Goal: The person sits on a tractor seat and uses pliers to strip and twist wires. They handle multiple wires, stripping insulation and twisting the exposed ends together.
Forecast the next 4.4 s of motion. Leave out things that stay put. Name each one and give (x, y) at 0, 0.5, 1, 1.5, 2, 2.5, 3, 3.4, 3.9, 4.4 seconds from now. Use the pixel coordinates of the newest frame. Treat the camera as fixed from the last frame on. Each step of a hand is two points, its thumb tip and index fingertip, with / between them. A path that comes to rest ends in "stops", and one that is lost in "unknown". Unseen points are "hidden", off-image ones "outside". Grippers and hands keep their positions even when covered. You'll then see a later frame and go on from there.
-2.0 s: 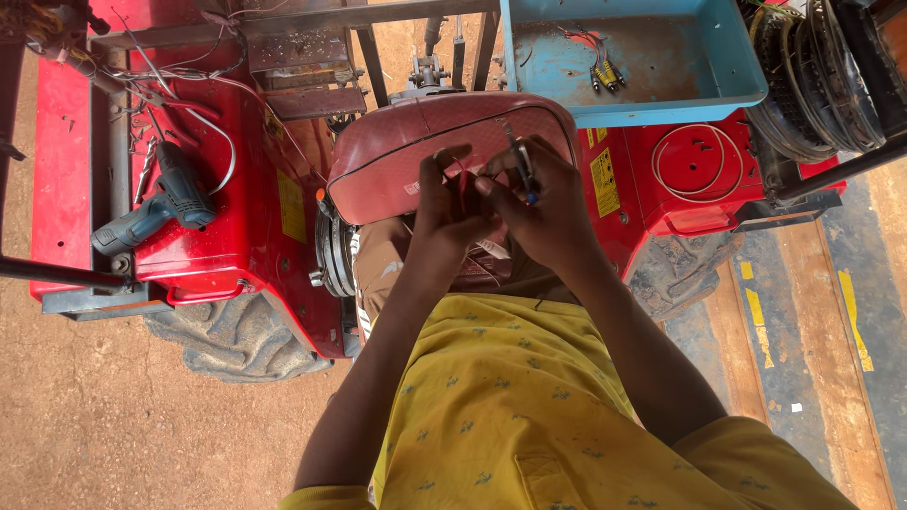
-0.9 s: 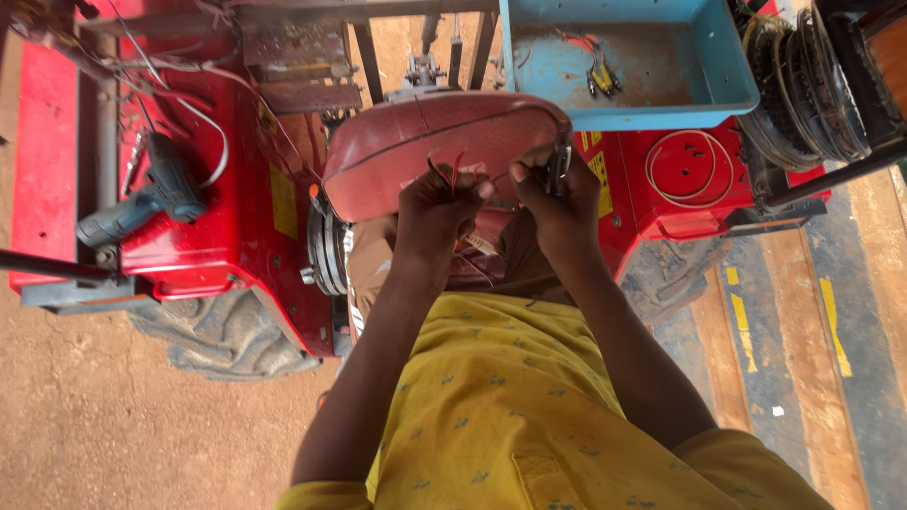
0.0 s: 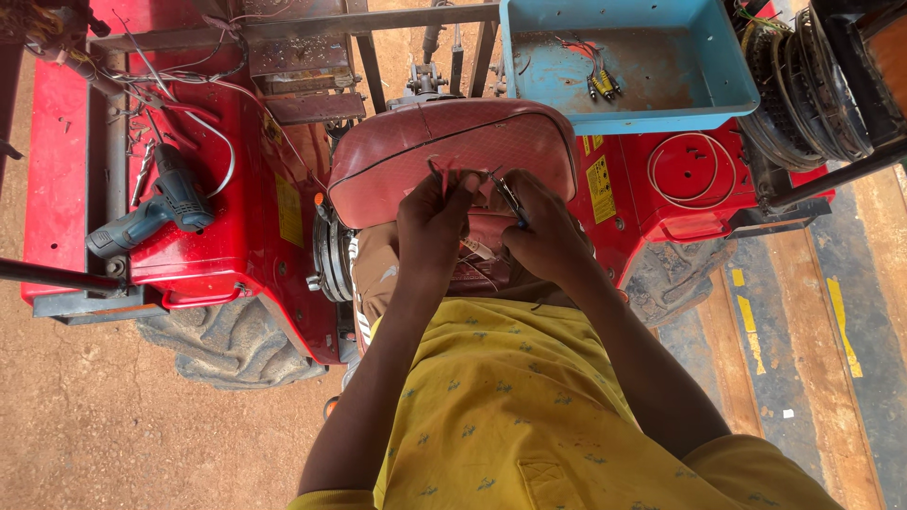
blue-handled pliers: (513, 205) (516, 229) (494, 235) hidden hidden hidden hidden hidden hidden hidden
bundle of red and black wires: (449, 184) (462, 211) (458, 237) (442, 213) (440, 210) (451, 206) (441, 202) (449, 198) stops
left hand: (471, 182)/(478, 183) (482, 215)/(471, 219) (457, 227)/(446, 236) (443, 211)/(454, 202) (452, 209)/(445, 209) (457, 213)/(454, 207) (456, 203)/(463, 207) (466, 202)/(473, 197) (452, 196)/(455, 188) (451, 200)/(452, 192)
right hand: (516, 230)/(503, 198) (514, 242)/(508, 226) (484, 239)/(495, 217) (478, 216)/(474, 208) (484, 206)/(486, 199) (489, 219)/(475, 212) (488, 215)/(484, 207) (489, 206)/(504, 191) (480, 212)/(493, 187) (490, 201)/(481, 202)

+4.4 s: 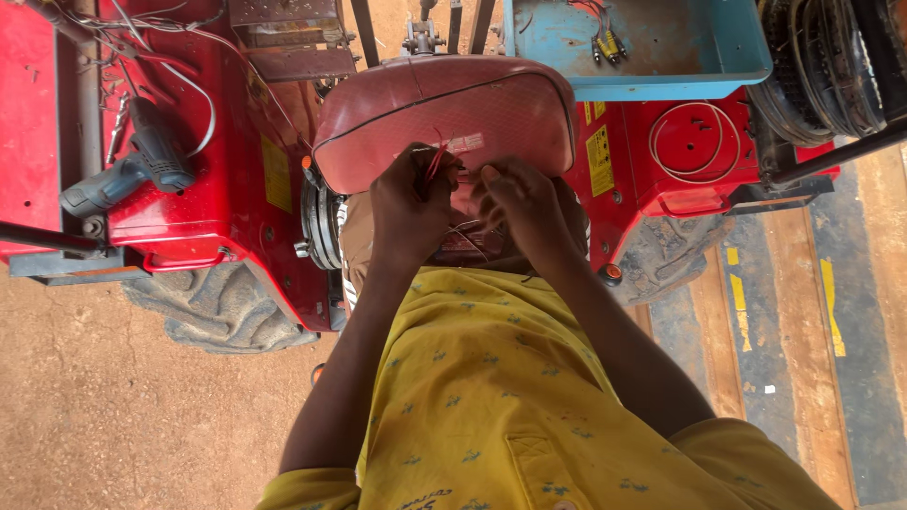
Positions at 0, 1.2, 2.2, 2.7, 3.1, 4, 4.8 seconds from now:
right hand: (488, 171)/(478, 173) (488, 184)/(493, 175) (478, 187)/(483, 175) (480, 184)/(492, 177) (489, 172)/(483, 172) (486, 178)/(493, 168) (499, 174)/(497, 179)

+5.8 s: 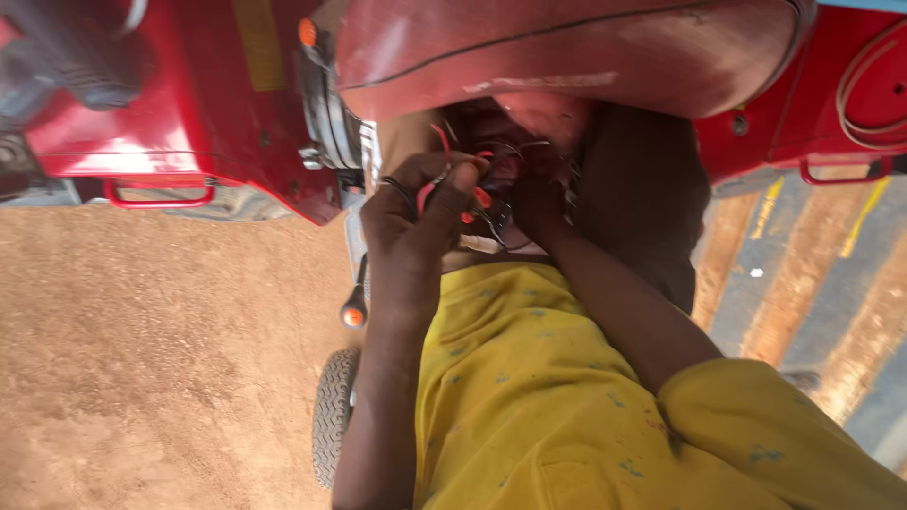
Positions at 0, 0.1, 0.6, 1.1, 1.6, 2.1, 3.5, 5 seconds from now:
blue-handled pliers: (502, 217) (506, 215) (639, 449) (601, 328) (610, 363) (632, 342) (662, 374) (566, 473)
bundle of red and black wires: (448, 184) (446, 179) (492, 282) (531, 342) (546, 385) (564, 394) (613, 422) (550, 300)
left hand: (467, 170)/(474, 166) (468, 172)/(475, 167) (540, 290)/(540, 274) (565, 355)/(564, 331) (599, 399)/(555, 382) (556, 377)/(554, 398) (595, 409)/(635, 419) (566, 328)/(567, 319)
right hand: (509, 204)/(509, 186) (507, 205)/(503, 184) (666, 468)/(638, 449) (601, 345)/(606, 319) (581, 350)/(587, 331) (629, 322)/(643, 311) (632, 352)/(640, 346) (630, 295)/(620, 263)

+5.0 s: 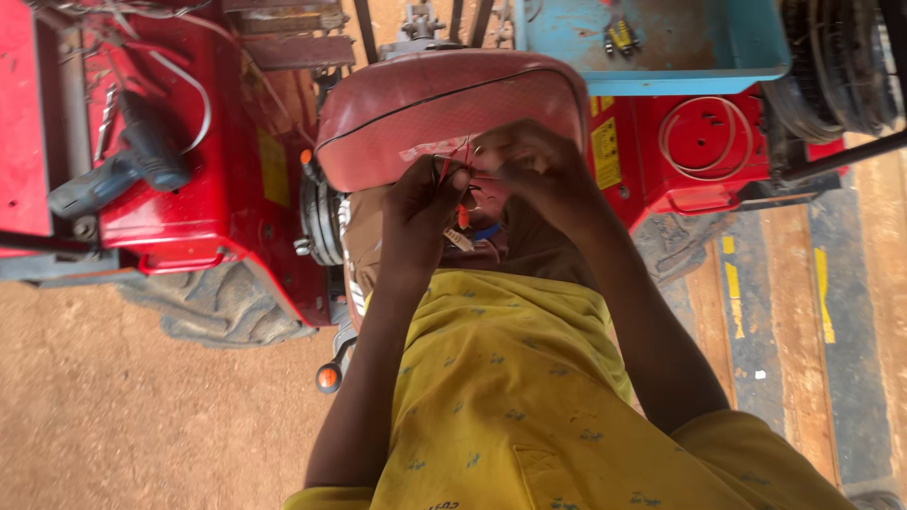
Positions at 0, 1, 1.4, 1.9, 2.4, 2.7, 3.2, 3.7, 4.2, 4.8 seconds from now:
bundle of red and black wires: (453, 173) (463, 181) (470, 184) (476, 193) (471, 190) (461, 188) (458, 194) (454, 188) (443, 183) (437, 189)
left hand: (460, 175)/(464, 180) (471, 180)/(473, 170) (481, 182)/(483, 167) (483, 196)/(486, 177) (477, 190)/(486, 171) (463, 188)/(474, 170) (461, 192)/(473, 172) (448, 195)/(465, 173) (456, 181)/(458, 170) (452, 186)/(454, 176)
right hand: (493, 163)/(488, 155) (502, 168)/(496, 162) (504, 165)/(504, 158) (530, 171)/(535, 160) (510, 187)/(508, 172) (500, 182)/(498, 180) (505, 179)/(487, 200) (509, 174)/(487, 196) (521, 189)/(531, 142) (550, 152)/(555, 119)

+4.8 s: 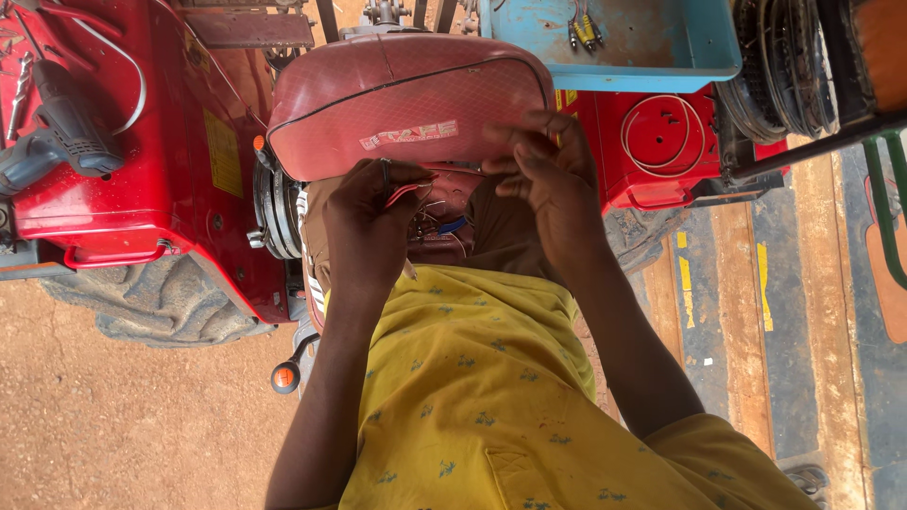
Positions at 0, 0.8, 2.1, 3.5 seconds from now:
bundle of red and black wires: (408, 191) (414, 204) (388, 203) (412, 197)
left hand: (424, 189)/(426, 178) (431, 200)/(432, 191) (406, 199)/(409, 190) (432, 203)/(432, 190)
right hand: (524, 156)/(530, 123) (501, 144)/(505, 132) (575, 144)/(574, 113) (470, 178)/(454, 198)

